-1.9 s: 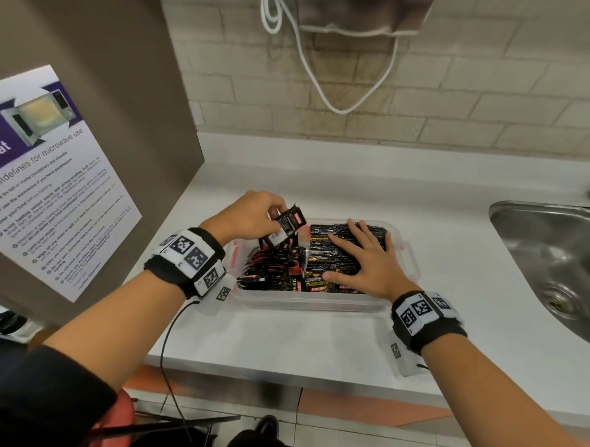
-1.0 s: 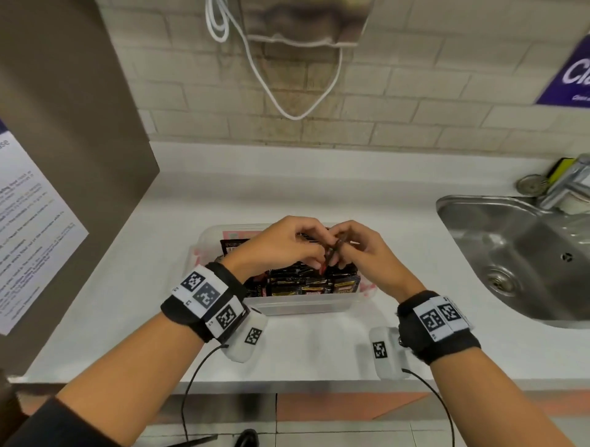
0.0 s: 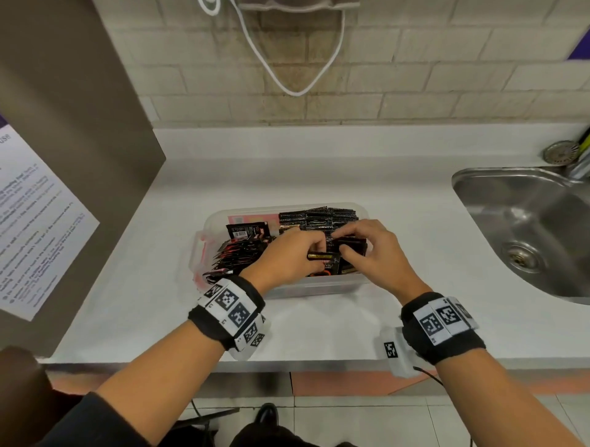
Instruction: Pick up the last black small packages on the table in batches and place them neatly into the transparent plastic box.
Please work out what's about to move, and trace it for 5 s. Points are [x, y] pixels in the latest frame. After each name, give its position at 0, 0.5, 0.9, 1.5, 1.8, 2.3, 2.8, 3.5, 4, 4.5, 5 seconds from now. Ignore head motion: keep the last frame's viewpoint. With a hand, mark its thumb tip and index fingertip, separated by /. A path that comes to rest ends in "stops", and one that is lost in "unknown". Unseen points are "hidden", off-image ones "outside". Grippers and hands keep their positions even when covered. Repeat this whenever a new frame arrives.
black coffee sachet: [248, 231] [248, 231] hidden hidden hidden [251, 240] [251, 224] [362, 254] [360, 255] hidden hidden
left hand: [327, 266]/[321, 257] [322, 268]/[321, 268] [284, 230]/[290, 232] [244, 229]/[257, 228] [249, 238]/[260, 235] [238, 248]/[254, 238] [246, 238]/[252, 220] [358, 253]/[362, 247] [352, 261]/[355, 253] [310, 209]/[311, 208] [274, 210]/[284, 216]
right hand: [343, 247]/[335, 236] [327, 244]/[315, 225] [301, 260]/[297, 224] [300, 264]/[306, 223] [299, 265]/[307, 223] [298, 267]/[307, 223] [351, 264]/[339, 224] [356, 268]/[348, 228] [374, 244]/[360, 217] [334, 255]/[326, 221] [304, 266]/[303, 226]

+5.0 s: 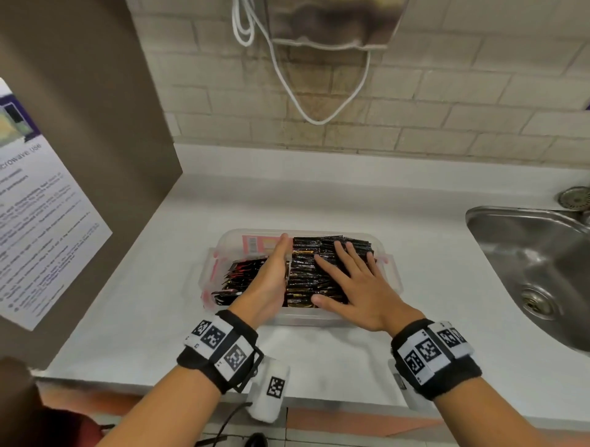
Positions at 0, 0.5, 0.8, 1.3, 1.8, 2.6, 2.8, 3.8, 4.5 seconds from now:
left hand: [289, 236]/[297, 242] [293, 233]/[301, 245] [299, 231]/[302, 245] [294, 229]/[298, 237] [259, 266]/[270, 250] [286, 270]/[295, 269] [287, 281]/[293, 271] [269, 278]/[289, 263] [275, 282]/[286, 276]
right hand: [316, 298]/[316, 254] [304, 301]/[309, 250] stops

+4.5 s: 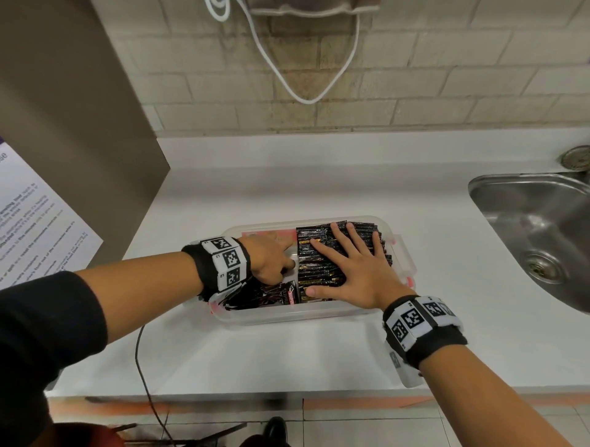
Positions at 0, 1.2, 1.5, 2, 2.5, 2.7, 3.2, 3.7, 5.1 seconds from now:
black coffee sachet: hidden hidden hidden hidden hidden hidden hidden [277, 288] [272, 226]
left hand: [280, 275]/[290, 268] [288, 278]/[278, 282] [292, 283]/[280, 287] [290, 309]/[278, 296] [297, 306]/[280, 293] [294, 302]/[279, 295] [284, 295]/[272, 294] [273, 290]/[269, 288] [268, 286]/[251, 291]
right hand: [311, 291]/[312, 238] [310, 291]/[312, 238] [310, 291]/[311, 239] [310, 291]/[311, 238] [310, 291]/[311, 239] [310, 292]/[312, 240] [275, 286]/[286, 264] [269, 292]/[281, 282] [276, 215]/[274, 212]

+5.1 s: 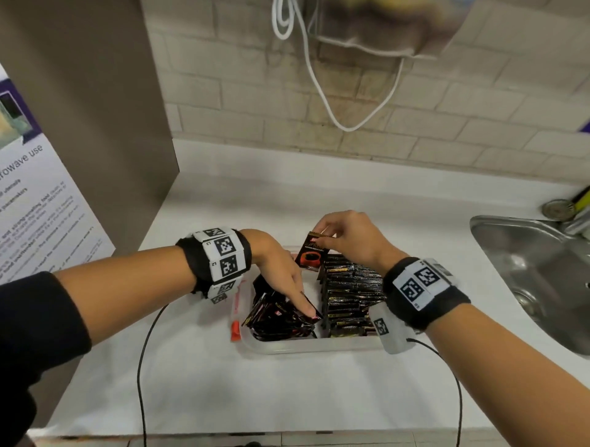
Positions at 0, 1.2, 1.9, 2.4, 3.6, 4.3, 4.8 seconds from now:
black coffee sachet: [313, 252] [372, 272] [364, 272] hidden [358, 271] [358, 271] hidden
black coffee sachet: hidden hidden hidden hidden [375, 255] [379, 266] [361, 272]
transparent plastic box: [334, 300] [395, 311] [387, 310] stops
left hand: [314, 317]/[288, 319] [384, 312]/[358, 310] [373, 309]/[358, 309] [365, 307]/[347, 300] [366, 314]/[347, 313] [367, 321]/[352, 312] [365, 319]/[347, 309]
right hand: [317, 240]/[315, 237] [386, 255]/[382, 254] [375, 275]/[369, 268] [367, 302]/[360, 285] [380, 238]/[387, 236] [376, 246]/[387, 248] [364, 263]/[360, 256]

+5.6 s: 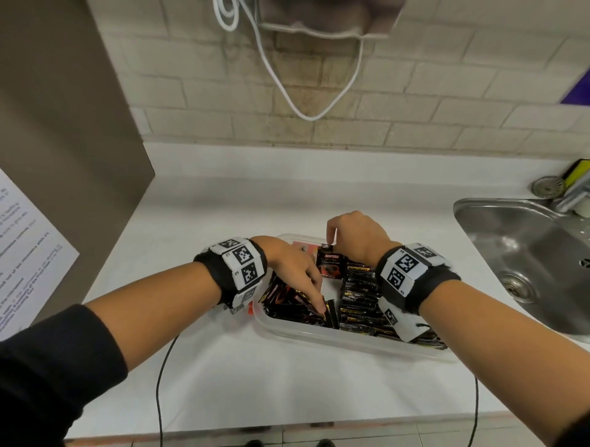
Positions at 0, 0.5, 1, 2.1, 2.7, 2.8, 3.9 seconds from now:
black coffee sachet: hidden hidden [330, 313] [329, 253] [326, 268] [324, 267] [321, 261]
right hand: [338, 244]/[330, 243] [329, 271]/[325, 261] [321, 305]/[320, 301] [330, 232]/[325, 226] [327, 251]/[319, 248] [323, 256]/[317, 248] [327, 301]/[323, 296]

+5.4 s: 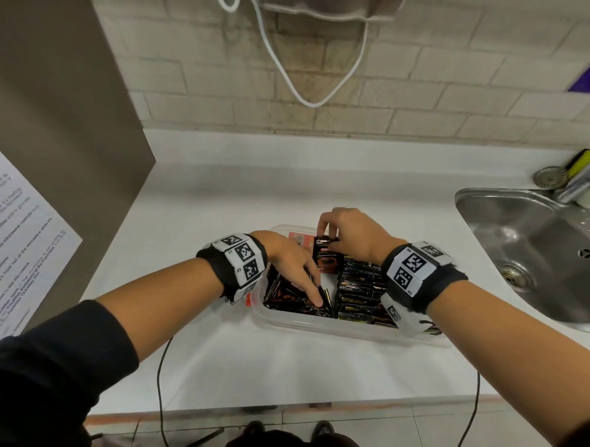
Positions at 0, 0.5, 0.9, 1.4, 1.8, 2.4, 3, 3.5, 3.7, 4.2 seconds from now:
black coffee sachet: hidden hidden [324, 300] [325, 287] [331, 259] [324, 261] [322, 264] hidden hidden hidden
black coffee sachet: hidden hidden hidden hidden hidden hidden hidden hidden [325, 303] [319, 292]
left hand: [323, 302]/[318, 287] [321, 299]/[316, 290] [319, 294]/[311, 291] [318, 299]/[310, 292] [319, 299]/[309, 292] [321, 301]/[312, 292] [320, 301]/[311, 294] [317, 300]/[307, 290] stops
right hand: [332, 243]/[321, 236] [327, 275]/[321, 263] [318, 292]/[313, 269] [323, 272]/[312, 258] [338, 239]/[325, 230] [332, 247]/[315, 241] [328, 255]/[321, 243] [316, 300]/[314, 295] [317, 293]/[318, 291] [314, 271]/[322, 267]

